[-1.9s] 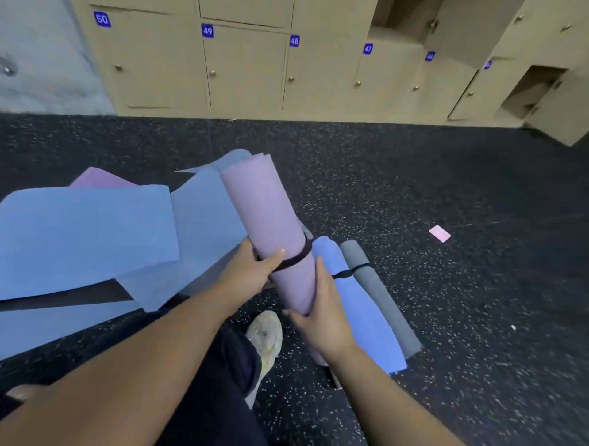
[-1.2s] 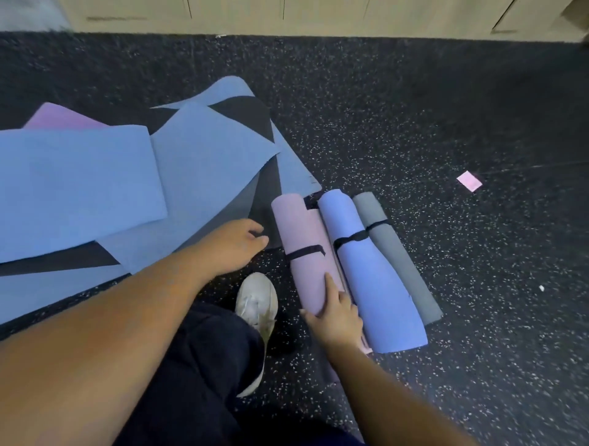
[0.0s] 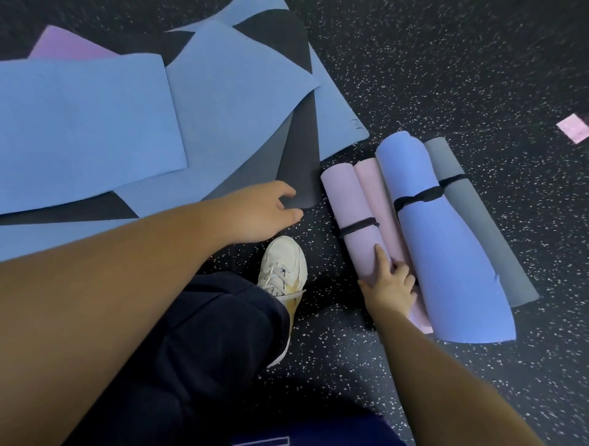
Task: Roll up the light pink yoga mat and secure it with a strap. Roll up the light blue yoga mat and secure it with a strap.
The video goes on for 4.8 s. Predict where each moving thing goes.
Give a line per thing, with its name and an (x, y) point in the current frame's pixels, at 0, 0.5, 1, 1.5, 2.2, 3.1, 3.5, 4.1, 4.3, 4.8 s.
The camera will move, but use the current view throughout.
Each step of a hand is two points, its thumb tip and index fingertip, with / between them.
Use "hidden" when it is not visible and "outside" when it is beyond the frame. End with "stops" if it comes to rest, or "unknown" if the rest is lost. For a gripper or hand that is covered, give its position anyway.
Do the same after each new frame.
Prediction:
rolled light pink yoga mat with black strap: (364, 245) (361, 245) (359, 246) (330, 193) stops
left hand: (302, 210)/(296, 189) (304, 209)/(297, 188) (301, 211)/(293, 189) (266, 199)/(257, 170) outside (105, 212)/(102, 193) (119, 207)/(115, 194) (124, 205)/(114, 180) (115, 195)/(102, 167) (120, 212)/(124, 192)
right hand: (360, 279)/(382, 245) (358, 280)/(373, 245) (374, 292)/(371, 252) (359, 259)/(372, 223) (68, 143)/(94, 109) (165, 203)/(177, 187) (179, 208)/(189, 196) (149, 206)/(155, 191) (129, 200)/(134, 183) (145, 201)/(149, 188)

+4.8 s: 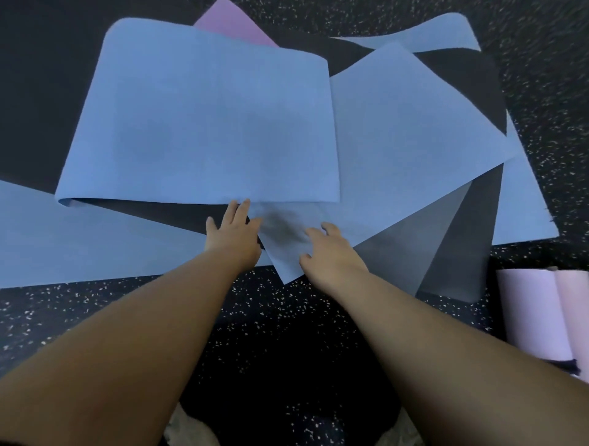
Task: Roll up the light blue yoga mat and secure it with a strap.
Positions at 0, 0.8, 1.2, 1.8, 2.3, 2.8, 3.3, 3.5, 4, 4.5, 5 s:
light blue yoga mat: (207, 120) (210, 119) (222, 118) (178, 102) (260, 93) (363, 102) (395, 106) (378, 155) (300, 184) (272, 171) (224, 188)
left hand: (252, 240)/(258, 214) (246, 220)/(245, 191) (255, 201)/(260, 167) (133, 169)/(195, 86) unknown
right hand: (307, 250)/(305, 227) (301, 246)/(298, 228) (291, 222)/(300, 177) (291, 212)/(302, 84) unknown

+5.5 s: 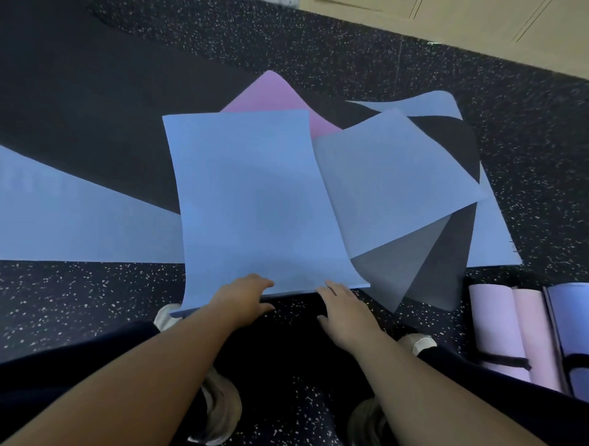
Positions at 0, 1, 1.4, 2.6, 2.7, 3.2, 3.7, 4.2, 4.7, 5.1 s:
light blue yoga mat: (258, 207) (262, 202) (299, 187) (316, 167) (315, 170) (309, 183) (308, 188) (310, 188) (308, 190) (301, 206)
left hand: (271, 304)/(274, 279) (233, 298)/(256, 269) (250, 268)/(279, 243) (278, 231)/(302, 212) (276, 254)/(297, 221) (248, 274)/(280, 254) (265, 274)/(294, 262) (268, 272)/(295, 263) (265, 274)/(297, 263) (265, 298)/(296, 291)
right hand: (319, 313)/(317, 284) (341, 292)/(323, 268) (362, 293)/(353, 267) (360, 248)/(351, 218) (352, 250)/(347, 222) (360, 290)/(340, 267) (352, 305)/(331, 272) (351, 292)/(335, 272) (347, 306)/(336, 281) (352, 338)/(334, 313)

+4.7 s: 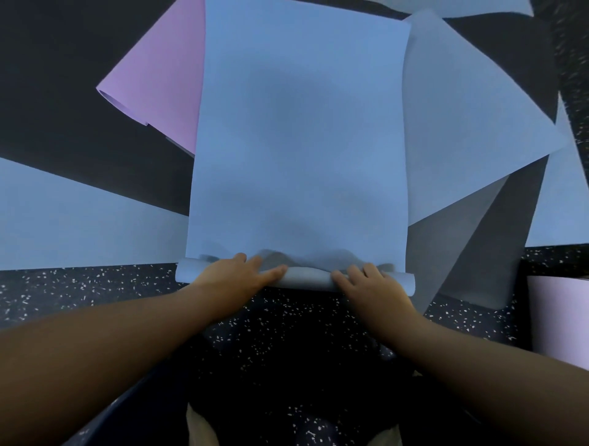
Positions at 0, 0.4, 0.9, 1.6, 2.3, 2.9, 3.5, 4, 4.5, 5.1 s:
light blue yoga mat: (300, 147) (291, 173) (291, 170) (291, 172) (289, 170) (290, 170) (288, 166) (288, 163) (289, 157) (288, 151)
left hand: (244, 277)/(290, 257) (246, 310)/(289, 296) (242, 305)/(268, 294) (219, 327)/(252, 306) (243, 285)/(265, 274) (260, 301)/(253, 275) (264, 261)/(270, 247) (256, 246)/(266, 240) (258, 290)/(274, 242) (248, 241)/(285, 213)
right hand: (361, 311)/(345, 279) (367, 353)/(342, 320) (362, 305)/(336, 289) (384, 315)/(362, 302) (358, 303)/(350, 295) (361, 290)/(348, 273) (363, 281)/(346, 269) (357, 307)/(338, 257) (341, 283)/(329, 221) (364, 255)/(349, 226)

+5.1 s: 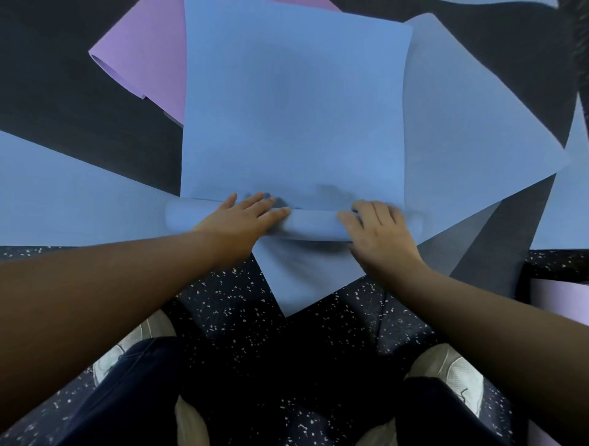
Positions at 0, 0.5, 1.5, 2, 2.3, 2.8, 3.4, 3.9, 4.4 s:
light blue yoga mat: (294, 133) (294, 125) (292, 168) (288, 188) (288, 186) (290, 183) (288, 178) (288, 173) (288, 170)
left hand: (247, 227)/(287, 200) (250, 240)/(285, 191) (229, 270)/(280, 238) (241, 290)/(285, 252) (238, 299)/(269, 247) (255, 266)/(279, 231) (254, 256)/(270, 221) (267, 219)/(283, 194) (263, 237)/(285, 188)
right hand: (366, 248)/(353, 217) (359, 220)/(346, 185) (367, 267)/(355, 240) (360, 290)/(349, 260) (361, 280)/(350, 247) (368, 260)/(360, 241) (369, 258)/(350, 228) (358, 301)/(341, 239) (347, 256)/(340, 192)

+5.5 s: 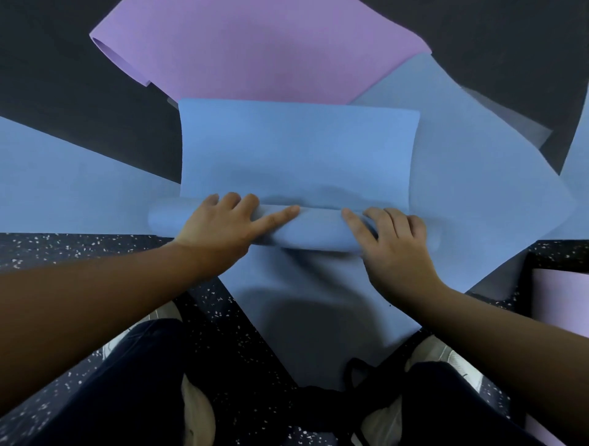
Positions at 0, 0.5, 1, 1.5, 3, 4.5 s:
light blue yoga mat: (296, 193) (294, 196) (294, 191) (295, 186) (301, 219) (297, 235)
left hand: (232, 237)/(287, 202) (256, 239)/(285, 198) (257, 235)/(281, 198) (254, 254)/(290, 197) (244, 235)/(313, 200) (277, 251)/(323, 221)
right hand: (380, 247)/(355, 207) (372, 256)/(359, 220) (382, 232)/(367, 211) (380, 219)/(363, 197) (373, 273)/(363, 221) (362, 324)/(337, 306)

